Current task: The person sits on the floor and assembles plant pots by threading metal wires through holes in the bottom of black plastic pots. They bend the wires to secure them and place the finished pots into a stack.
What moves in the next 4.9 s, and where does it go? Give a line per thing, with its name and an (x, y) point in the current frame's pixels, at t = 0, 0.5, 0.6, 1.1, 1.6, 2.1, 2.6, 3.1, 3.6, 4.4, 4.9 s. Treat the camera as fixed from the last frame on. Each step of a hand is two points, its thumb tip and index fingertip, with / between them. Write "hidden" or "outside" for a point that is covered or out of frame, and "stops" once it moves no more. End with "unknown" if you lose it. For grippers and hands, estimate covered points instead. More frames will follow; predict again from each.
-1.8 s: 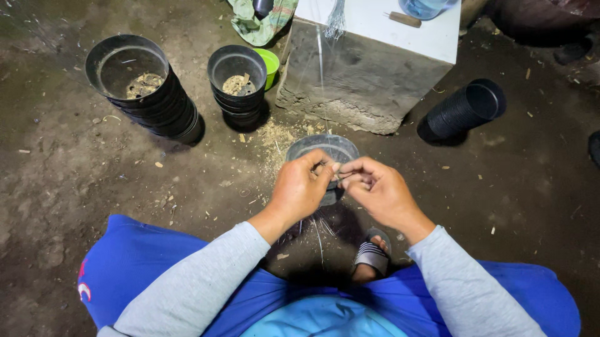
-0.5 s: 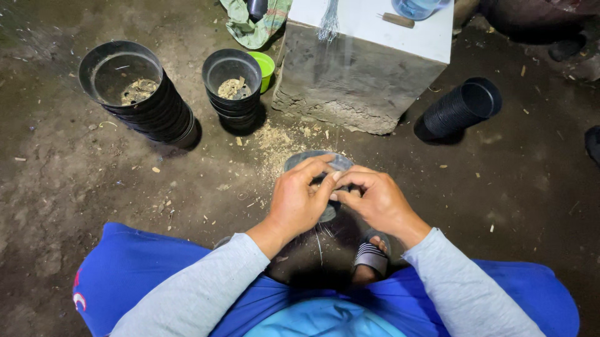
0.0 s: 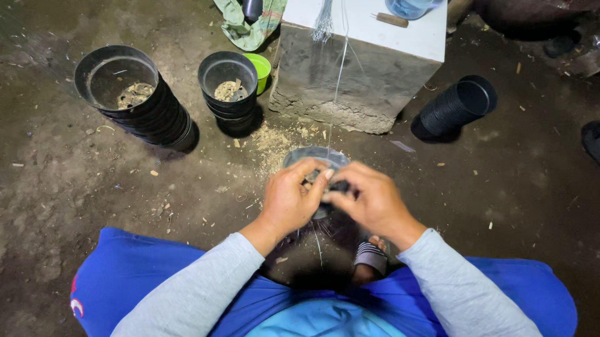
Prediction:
black plastic pot: (319, 176) (325, 182) (324, 177) (308, 188) (314, 191) (317, 192) (319, 187) (317, 183) (336, 157) (327, 194) (328, 201)
three-strand wire hanger: (338, 84) (353, 64) (362, 66) (320, 86) (321, 83) (324, 84) (323, 80) (327, 76) (360, 89) (341, 97) (337, 97)
left hand: (329, 174)/(326, 173) (319, 165)/(316, 165) (310, 158)/(310, 159) (272, 132)/(276, 139) (273, 135)/(279, 140) (274, 135)/(280, 141) (275, 133)/(281, 140) (279, 126)/(286, 135) (318, 167)/(315, 157) (334, 189)/(325, 170) (336, 193)/(332, 179)
right hand: (332, 192)/(338, 179) (398, 138)/(403, 136) (400, 145)/(406, 146) (399, 158)/(400, 154) (373, 165)/(369, 165) (366, 170)/(362, 170) (364, 172)/(360, 169) (350, 192)/(351, 177) (348, 190)/(355, 183) (345, 186)/(340, 176) (343, 185)/(344, 187)

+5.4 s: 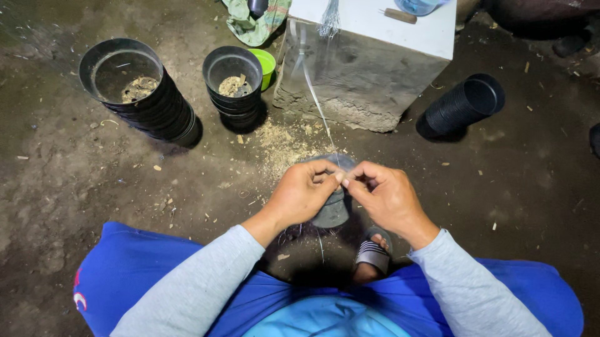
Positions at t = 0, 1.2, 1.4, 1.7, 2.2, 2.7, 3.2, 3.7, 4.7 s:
black plastic pot: (329, 194) (331, 195) (329, 190) (315, 181) (303, 176) (279, 177) (229, 136) (102, 50) (121, 70)
three-strand wire hanger: (316, 101) (310, 91) (321, 93) (275, 79) (254, 90) (279, 114) (127, 39) outside hidden
left hand: (342, 179)/(345, 178) (339, 178)/(337, 172) (338, 179)/(337, 173) (266, 109)/(247, 92) (258, 108)/(263, 109) (272, 124)/(276, 119) (85, 45)/(95, 28) outside (47, 24)/(13, 3)
right hand: (347, 182)/(347, 182) (345, 199)/(342, 190) (343, 199)/(343, 194) (331, 206)/(334, 199) (320, 199)/(321, 194) (298, 212)/(292, 187) (249, 167)/(244, 158) (132, 83)/(133, 73) (328, 14)/(338, 9)

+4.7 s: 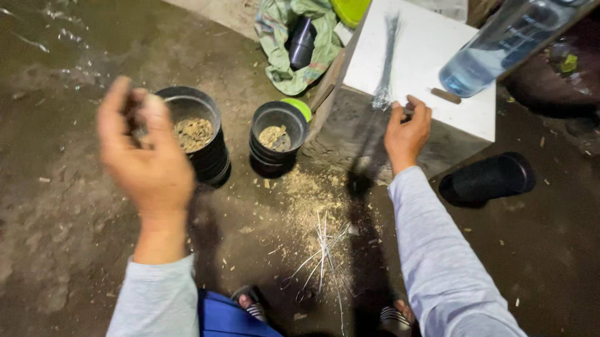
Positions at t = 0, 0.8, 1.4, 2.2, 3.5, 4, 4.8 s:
three-strand wire hanger: hidden (413, 97) (485, 185) (411, 187) (369, 197) (412, 250) (374, 272)
left hand: (159, 104)/(132, 84) (383, 145)/(398, 116) (401, 136)/(411, 115) (417, 236)/(420, 231) (365, 208)/(367, 201) (410, 258)/(409, 251) (411, 269)/(414, 260)
right hand: (393, 98)/(403, 95) (416, 111)/(414, 115) (495, 233)/(495, 247) (420, 265)/(410, 275) (375, 269)/(376, 250) (424, 245)/(419, 244) (430, 271)/(432, 252)

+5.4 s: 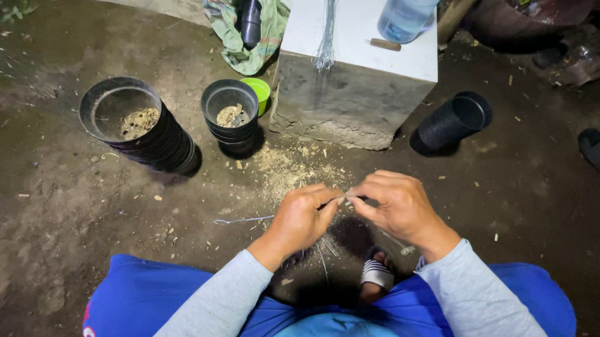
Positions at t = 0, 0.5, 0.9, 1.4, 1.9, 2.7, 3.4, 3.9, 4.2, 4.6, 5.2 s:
three-strand wire hanger: (305, 206) (337, 187) (341, 186) (307, 195) (309, 158) (325, 159) (323, 192) (308, 200) (327, 189) (374, 149) (333, 145)
left hand: (338, 202)/(341, 194) (339, 193)/(343, 178) (331, 199)/(333, 197) (328, 197)/(329, 190) (305, 164)/(300, 149) (303, 165)/(304, 148) (291, 162)/(291, 152) (277, 155)/(280, 147) (265, 144)/(268, 142) (234, 125)/(229, 123) (225, 114)/(228, 108)
right hand: (351, 202)/(352, 195) (348, 177)/(352, 178) (383, 150)/(381, 147) (355, 196)/(353, 183) (349, 188)/(347, 188) (364, 181)/(360, 185) (360, 187)/(358, 170) (346, 262)/(342, 267) (339, 240)/(334, 240) (345, 209)/(347, 199) (352, 205)/(346, 200)

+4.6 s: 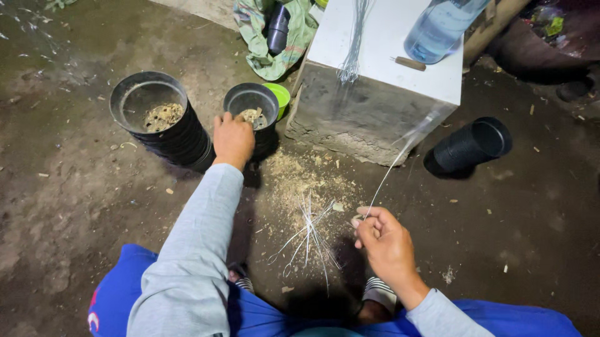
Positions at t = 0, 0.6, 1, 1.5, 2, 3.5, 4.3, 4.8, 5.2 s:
three-strand wire hanger: (391, 167) (351, 159) (389, 177) (408, 133) (390, 129) (407, 156) (391, 138) (376, 137) (393, 135)
black plastic pot: (251, 109) (244, 103) (304, 126) (352, 221) (348, 210) (338, 206) (337, 215) stops
left hand: (253, 129)/(249, 127) (247, 117)/(250, 112) (283, 122)/(284, 120) (345, 200)/(348, 194) (345, 204)/(345, 195) (349, 222)/(347, 215) (350, 214)/(350, 212) stops
right hand: (356, 224)/(358, 214) (364, 221)/(358, 215) (380, 209)/(393, 180) (369, 203)/(374, 189) (365, 208)/(368, 195) (356, 227)/(359, 214) (357, 224)/(359, 222) (345, 224)/(358, 222) (348, 227)/(350, 222)

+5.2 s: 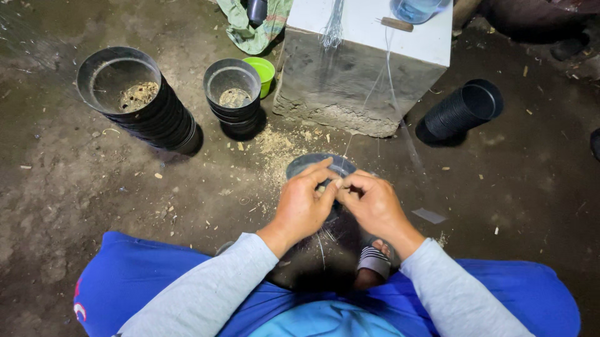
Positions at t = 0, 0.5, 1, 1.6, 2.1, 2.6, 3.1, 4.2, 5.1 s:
three-strand wire hanger: (377, 94) (365, 90) (350, 79) (339, 74) (340, 87) (344, 90) (343, 97) (349, 99) (347, 92)
black plastic pot: (322, 178) (326, 211) (313, 178) (313, 166) (316, 185) (325, 200) (329, 204) (355, 203) (353, 175)
left hand: (338, 181)/(338, 175) (337, 184)/(335, 180) (322, 164)/(318, 162) (295, 140)/(297, 141) (282, 130)/(288, 136) (293, 140)/(300, 144) (296, 145)/(303, 147) (337, 207)/(338, 194) (366, 216)/(372, 201)
right hand: (337, 192)/(338, 188) (336, 202)/(338, 201) (346, 197)/(355, 184) (391, 160)/(390, 156) (401, 150)/(391, 150) (402, 147)/(390, 141) (383, 158)/(373, 154) (390, 155)/(383, 154) (397, 164)/(394, 159)

